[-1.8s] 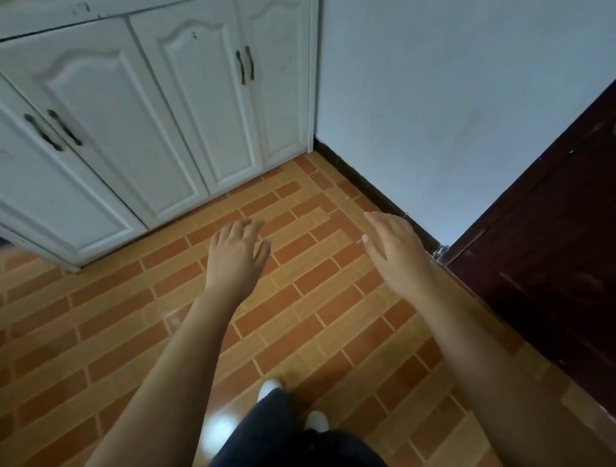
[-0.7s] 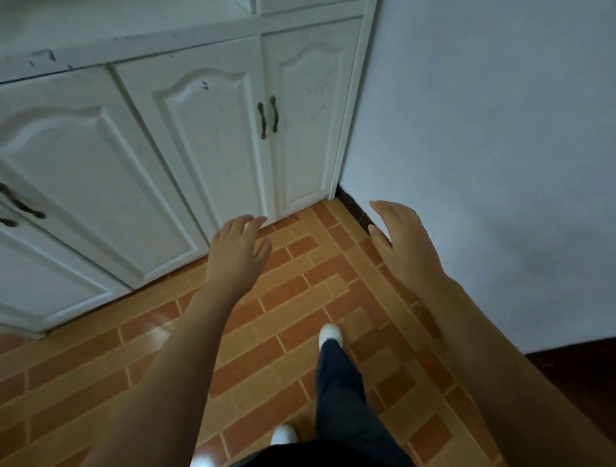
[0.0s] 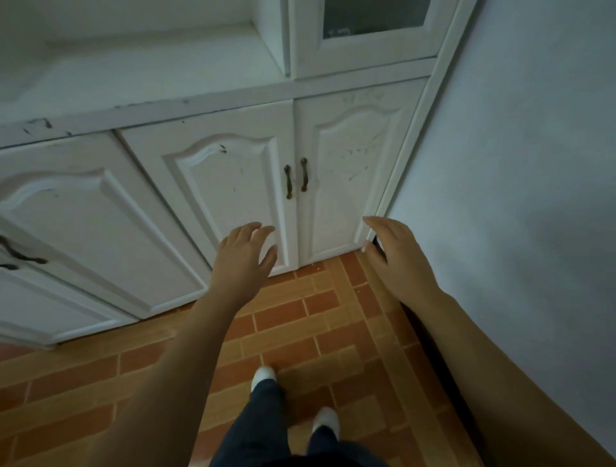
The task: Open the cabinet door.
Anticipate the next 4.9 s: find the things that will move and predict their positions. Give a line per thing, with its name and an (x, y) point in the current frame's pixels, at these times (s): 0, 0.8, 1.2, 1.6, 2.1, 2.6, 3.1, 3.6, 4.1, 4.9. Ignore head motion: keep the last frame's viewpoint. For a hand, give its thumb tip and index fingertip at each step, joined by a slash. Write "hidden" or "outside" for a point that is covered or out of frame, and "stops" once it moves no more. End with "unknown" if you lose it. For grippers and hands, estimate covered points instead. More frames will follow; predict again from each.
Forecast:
white cabinet door with glass pane and stickers: (373, 21) (373, 21) (373, 21) (373, 21) (373, 21) outside outside outside outside outside
left hand: (273, 245)/(270, 227) (271, 143)/(276, 126) (264, 86)/(269, 70) outside outside outside outside outside outside outside
right hand: (366, 240)/(365, 214) (322, 130)/(328, 115) (316, 84)/(323, 67) outside outside outside outside outside outside outside

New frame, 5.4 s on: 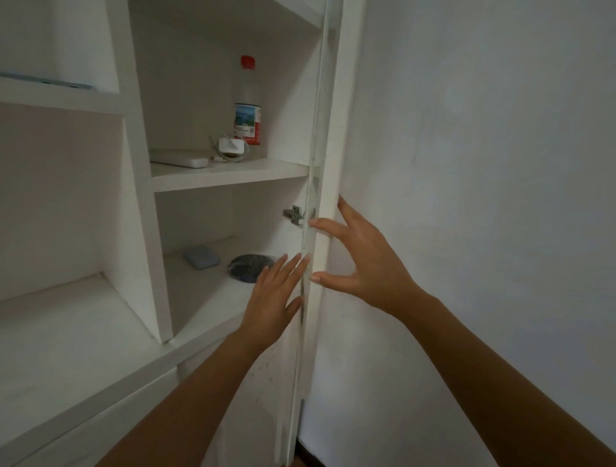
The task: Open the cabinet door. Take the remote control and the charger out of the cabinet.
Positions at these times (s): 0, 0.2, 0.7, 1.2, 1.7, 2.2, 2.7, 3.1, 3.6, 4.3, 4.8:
white cabinet door with glass pane and stickers: (332, 116) (350, 124) (396, 130) (410, 135) (412, 139) (408, 143) stops
white charger with coiled cable: (230, 148) (230, 148) (230, 148) (230, 148) (230, 148) (230, 148) (230, 148) (230, 148) (230, 148) (230, 148) (217, 144)
left hand: (307, 297)/(304, 257) (329, 295)/(325, 255) (371, 289)/(376, 249) (390, 276)/(399, 237) (388, 269)/(400, 233) (299, 269)/(301, 246) (235, 267)/(230, 254) (248, 230)/(245, 217) (253, 164)/(248, 147) (186, 136)/(175, 117) (172, 138)/(161, 127)
right hand: (307, 270)/(308, 213) (346, 274)/(348, 216) (424, 266)/(438, 214) (463, 254)/(476, 215) (456, 247)/(465, 216) (359, 237)/(354, 214) (309, 250)/(300, 229) (304, 210)/(296, 192) (293, 161)/(288, 144) (229, 147)/(226, 121) (208, 160)/(208, 139)

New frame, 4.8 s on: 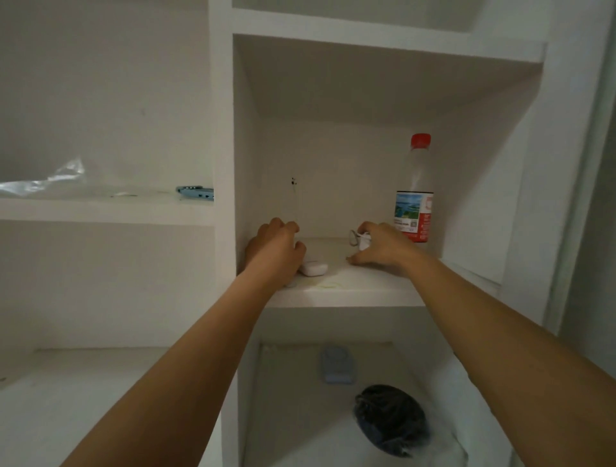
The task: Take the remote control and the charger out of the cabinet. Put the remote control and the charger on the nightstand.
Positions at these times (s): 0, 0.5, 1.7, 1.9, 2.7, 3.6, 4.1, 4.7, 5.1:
white remote control: (308, 267) (308, 268) (324, 236) (322, 227) outside hidden hidden hidden hidden
white charger with coiled cable: (364, 241) (371, 229) (400, 248) (406, 247) outside hidden hidden hidden hidden
left hand: (299, 239)/(296, 225) (301, 236)/(294, 230) (335, 255)/(312, 212) (333, 255)/(310, 207) outside unknown
right hand: (346, 261)/(356, 234) (358, 244)/(362, 225) (387, 262)/(389, 239) (391, 259)/(395, 235) outside/(216, 443) unknown

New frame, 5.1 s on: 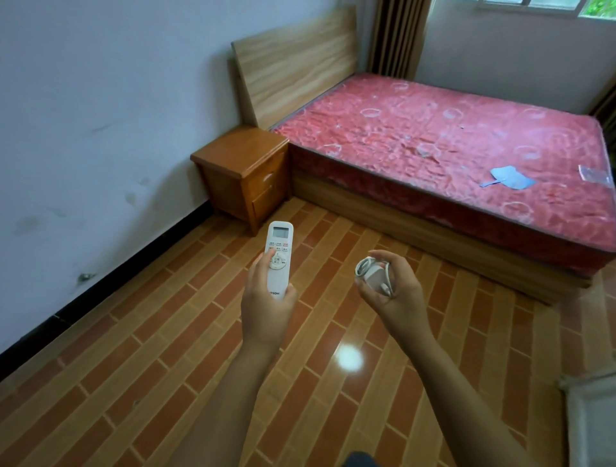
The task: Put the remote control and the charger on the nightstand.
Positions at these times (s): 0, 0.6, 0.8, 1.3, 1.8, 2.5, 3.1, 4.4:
white remote control: (278, 259) (304, 144) (302, 128) (270, 95) (235, 91) (231, 101) (236, 136) (234, 144)
white charger with coiled cable: (375, 274) (367, 148) (360, 130) (318, 99) (275, 87) (253, 98) (251, 132) (249, 140)
left hand: (290, 282)/(273, 246) (313, 162)/(288, 141) (310, 146)/(287, 126) (277, 109)/(258, 95) (243, 103)/(226, 94) (239, 108)/(224, 105) (243, 142)/(230, 139) (244, 150)/(230, 148)
right hand: (356, 279)/(368, 253) (356, 156)/(360, 137) (350, 137)/(354, 120) (311, 105)/(312, 94) (270, 91)/(270, 83) (251, 101)/(248, 95) (251, 133)/(248, 129) (253, 143)/(246, 136)

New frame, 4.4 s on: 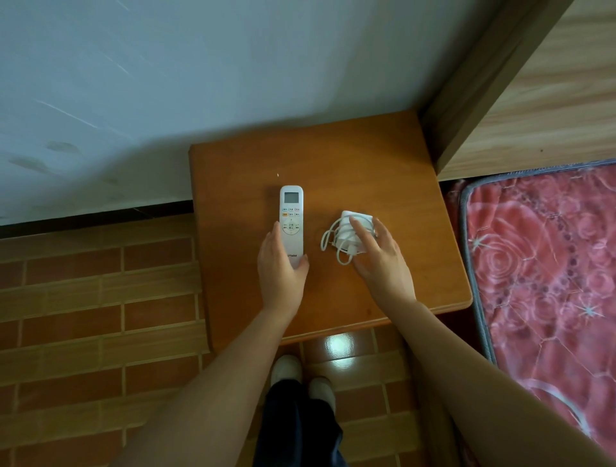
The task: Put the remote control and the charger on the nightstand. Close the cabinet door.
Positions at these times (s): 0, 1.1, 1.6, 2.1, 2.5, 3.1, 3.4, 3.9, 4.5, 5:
white remote control: (292, 224) (286, 243) (286, 243) (286, 243) (286, 243) hidden hidden hidden hidden hidden
left hand: (307, 255)/(276, 222) (264, 197)/(240, 143) unknown
right hand: (354, 253)/(354, 216) (406, 180)/(440, 106) unknown

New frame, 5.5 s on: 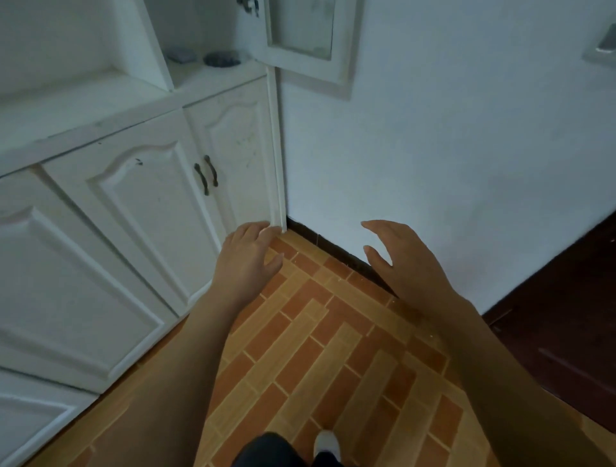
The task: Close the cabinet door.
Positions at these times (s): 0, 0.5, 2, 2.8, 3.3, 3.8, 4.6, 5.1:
white cabinet door with glass pane and stickers: (302, 27) (302, 27) (302, 27) outside outside outside outside outside
left hand: (282, 251)/(278, 225) (270, 172)/(266, 155) (277, 26)/(273, 2) (319, 58)/(318, 19) (321, 64)/(318, 26) (297, 44)/(290, 28) (219, 64)/(198, 31) (189, 61)/(148, 12)
right hand: (365, 244)/(362, 220) (327, 166)/(325, 153) outside outside outside outside (233, 8)/outside (210, 23)/outside

